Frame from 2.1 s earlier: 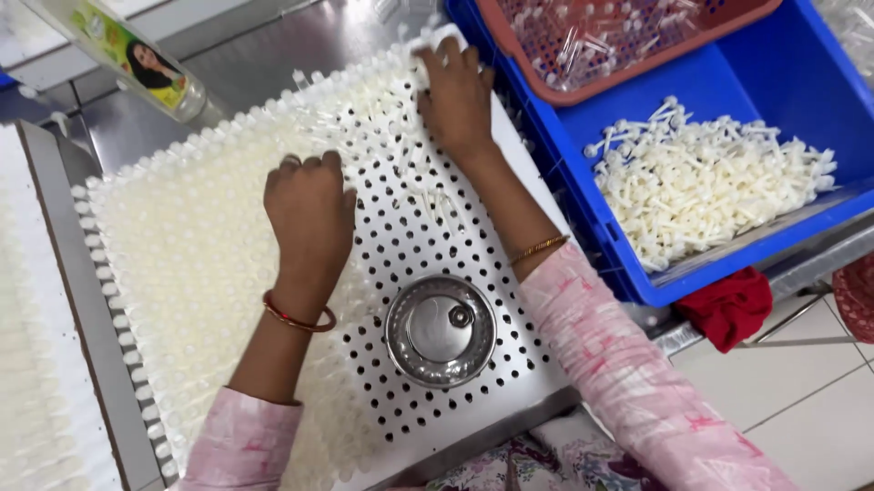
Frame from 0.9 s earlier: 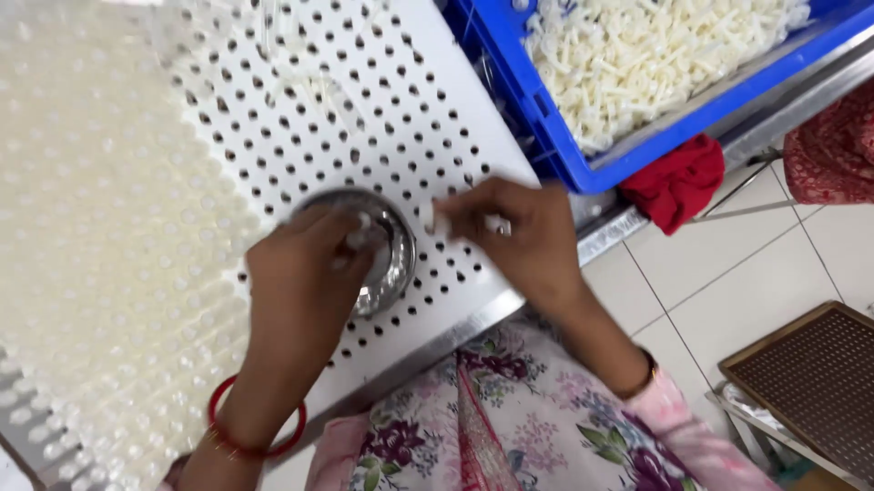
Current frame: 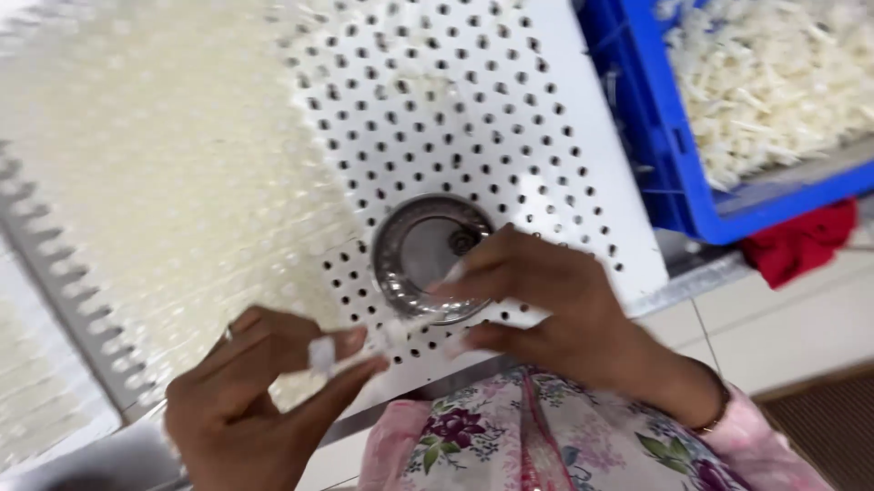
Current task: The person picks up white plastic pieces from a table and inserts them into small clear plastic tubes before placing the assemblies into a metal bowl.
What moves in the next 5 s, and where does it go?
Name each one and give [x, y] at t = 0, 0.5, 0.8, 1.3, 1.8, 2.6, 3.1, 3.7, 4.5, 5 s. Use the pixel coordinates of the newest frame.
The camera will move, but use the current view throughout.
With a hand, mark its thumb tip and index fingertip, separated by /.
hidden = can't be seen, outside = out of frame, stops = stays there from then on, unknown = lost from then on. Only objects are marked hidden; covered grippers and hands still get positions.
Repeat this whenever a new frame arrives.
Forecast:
clear plastic tube: [371, 346] [392, 382] [374, 352] hidden hidden hidden hidden hidden hidden hidden
white plastic plunger: [421, 322] [423, 377] [434, 336] hidden hidden hidden hidden hidden hidden hidden
clear plastic tube: hidden hidden hidden hidden hidden [435, 154] [456, 256] [428, 355] hidden hidden
white plastic plunger: hidden hidden hidden hidden hidden [550, 220] [558, 213] [484, 334] hidden hidden
left hand: [382, 358]/[348, 336] [382, 396]/[333, 411] [364, 366]/[327, 388] [318, 291]/[318, 277] [322, 0]/outside [430, 165]/[431, 146] [444, 276]/[449, 270] [422, 366]/[401, 355] [387, 288]/[380, 268] [392, 190]/[391, 164]
right hand: [467, 331]/[448, 277] [424, 372]/[415, 349] [423, 351]/[410, 312] [565, 119]/[572, 53] [499, 14]/[479, 3] [551, 219]/[560, 208] [552, 214]/[558, 201] [504, 341]/[498, 333] [561, 111]/[565, 59] [451, 58]/[445, 2]

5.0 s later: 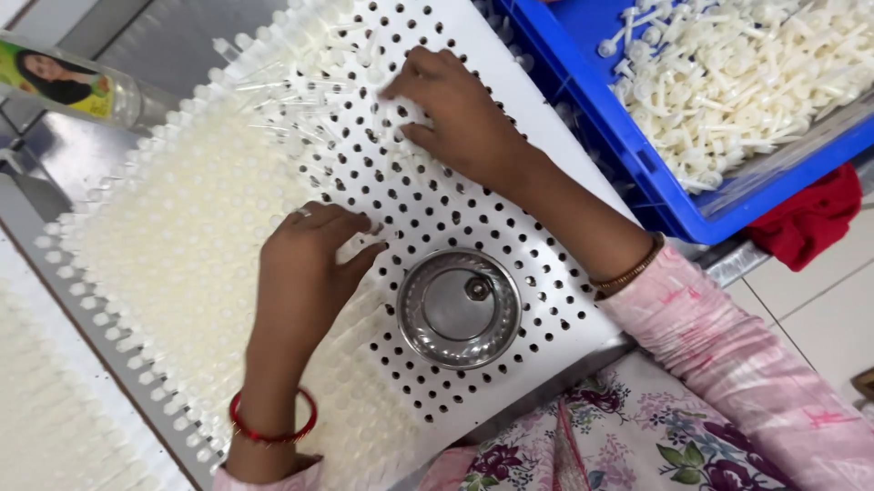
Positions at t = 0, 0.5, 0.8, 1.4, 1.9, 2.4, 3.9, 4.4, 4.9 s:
clear plastic tube: hidden [440, 303] [457, 279] [433, 351] [427, 367] [223, 435] hidden hidden hidden
white plastic plunger: hidden [472, 151] [515, 244] [482, 340] [464, 360] [238, 373] hidden hidden hidden
left hand: [372, 252]/[367, 232] [439, 320]/[442, 310] [452, 294]/[454, 280] [429, 370]/[418, 347] [428, 378]/[411, 363] [224, 424]/[198, 436] [312, 179]/[306, 161] [311, 121]/[318, 111] [294, 122]/[267, 102]
right hand: [402, 135]/[385, 98] [464, 153]/[465, 138] [521, 247]/[541, 240] [492, 338]/[480, 331] [475, 373]/[465, 358] [441, 355]/[359, 285] [358, 54]/[341, 55] [459, 130]/[433, 123] [494, 190]/[471, 147]

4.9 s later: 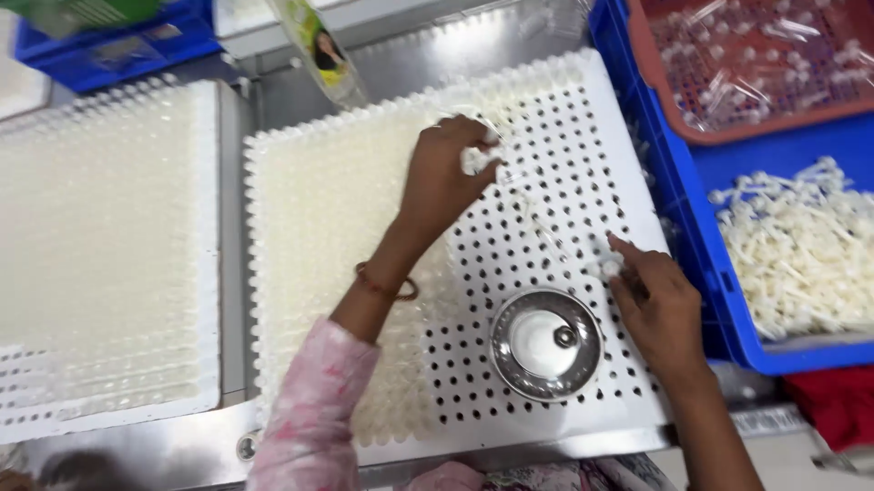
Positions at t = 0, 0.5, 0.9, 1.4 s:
clear plastic tube: [489, 147] [556, 344] [550, 342] [515, 397]
white plastic plunger: [609, 263] [625, 244] [621, 352] [549, 399]
left hand: [496, 164]/[490, 143] [536, 371]/[553, 347] [557, 359]/[539, 345] [509, 409]/[485, 390]
right hand: [613, 283]/[613, 242] [625, 243]/[633, 223] [626, 350]/[636, 337] [548, 411]/[553, 391]

